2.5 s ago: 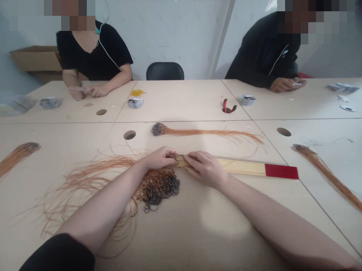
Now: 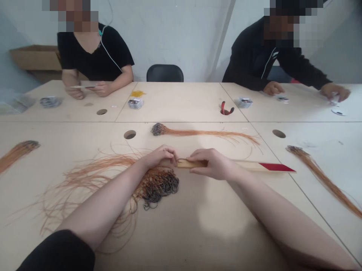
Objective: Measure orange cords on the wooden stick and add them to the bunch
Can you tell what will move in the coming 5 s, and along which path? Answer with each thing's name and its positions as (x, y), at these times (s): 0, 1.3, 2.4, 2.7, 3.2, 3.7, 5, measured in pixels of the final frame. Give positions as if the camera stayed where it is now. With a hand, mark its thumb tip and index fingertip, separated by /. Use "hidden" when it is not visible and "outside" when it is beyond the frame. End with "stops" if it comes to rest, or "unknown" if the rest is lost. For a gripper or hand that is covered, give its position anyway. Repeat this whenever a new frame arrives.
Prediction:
wooden stick with red end: (236, 166) (234, 159) (236, 156) (233, 161) stops
single orange cord: (189, 159) (185, 156) (179, 152) (181, 151) stops
left hand: (175, 159)/(178, 162) (182, 158)/(181, 158) (180, 150)/(182, 153) (174, 141)/(180, 146) (175, 140)/(180, 146) (176, 141)/(181, 147) (179, 145)/(181, 147)
right hand: (192, 172)/(187, 163) (194, 167)/(188, 156) (200, 161)/(194, 149) (189, 168)/(185, 157) (190, 167)/(184, 153) (190, 166)/(184, 162) (195, 162)/(183, 156)

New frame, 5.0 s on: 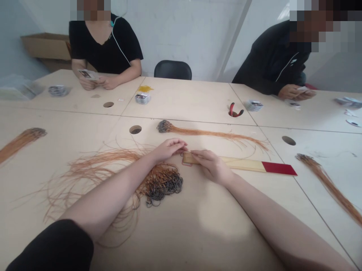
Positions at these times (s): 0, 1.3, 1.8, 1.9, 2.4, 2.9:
single orange cord: (189, 152) (193, 145) (195, 146) (195, 147) (193, 149) (190, 147)
left hand: (186, 144)/(187, 146) (186, 151)/(186, 143) stops

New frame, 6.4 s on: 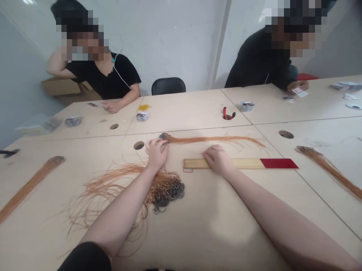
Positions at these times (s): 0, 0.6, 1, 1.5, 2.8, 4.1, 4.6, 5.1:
left hand: (168, 145)/(168, 142) (168, 144)/(168, 142) (168, 145)/(168, 142) (176, 148)/(177, 144) (184, 159)/(185, 152) (188, 166)/(190, 160) stops
right hand: (206, 154)/(204, 157) (199, 160)/(196, 158) (198, 160)/(197, 159) (196, 164)/(191, 156) (200, 161)/(191, 148) (198, 165)/(188, 153) stops

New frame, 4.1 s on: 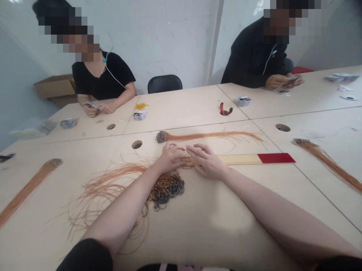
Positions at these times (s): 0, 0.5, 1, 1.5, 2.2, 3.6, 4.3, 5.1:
single orange cord: (188, 153) (189, 152) (189, 153) (188, 142) (197, 138) (199, 141) stops
left hand: (186, 163)/(188, 158) (186, 163)/(188, 158) (186, 163)/(187, 160) (175, 152)/(176, 152) (159, 139)/(158, 138) (169, 149)/(168, 150) (171, 148)/(165, 145) (170, 148)/(164, 144)
right hand: (196, 162)/(186, 150) (196, 161)/(187, 148) (196, 161)/(187, 148) (205, 151)/(201, 137) (230, 140)/(226, 136) (227, 141)/(225, 141) (227, 141)/(225, 140) (232, 140)/(232, 136)

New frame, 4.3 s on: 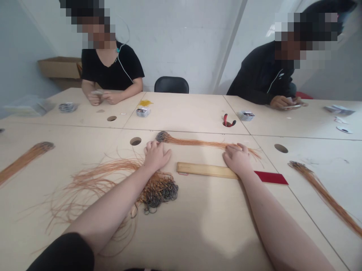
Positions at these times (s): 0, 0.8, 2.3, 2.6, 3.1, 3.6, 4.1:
left hand: (170, 150)/(165, 146) (169, 150)/(164, 145) (173, 154)/(172, 148) (173, 154)/(171, 151) (169, 151)/(169, 152) (167, 151)/(166, 153) (162, 134)/(160, 136)
right hand: (226, 153)/(225, 151) (232, 153)/(232, 148) (236, 151)/(243, 137) (238, 151)/(252, 134) (236, 151)/(251, 134) (235, 151)/(249, 134) (234, 150)/(232, 145)

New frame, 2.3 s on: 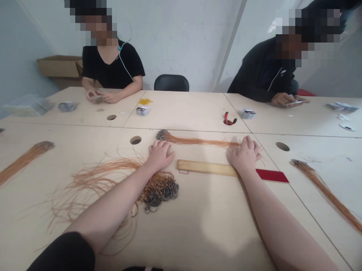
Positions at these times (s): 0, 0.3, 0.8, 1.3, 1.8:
left hand: (173, 153)/(172, 147) (174, 153)/(172, 149) (170, 150)/(169, 151) (168, 150)/(167, 152) (162, 133)/(160, 135)
right hand: (237, 149)/(244, 136) (239, 149)/(254, 132) (237, 149)/(252, 132) (236, 149)/(250, 132) (235, 148)/(233, 143)

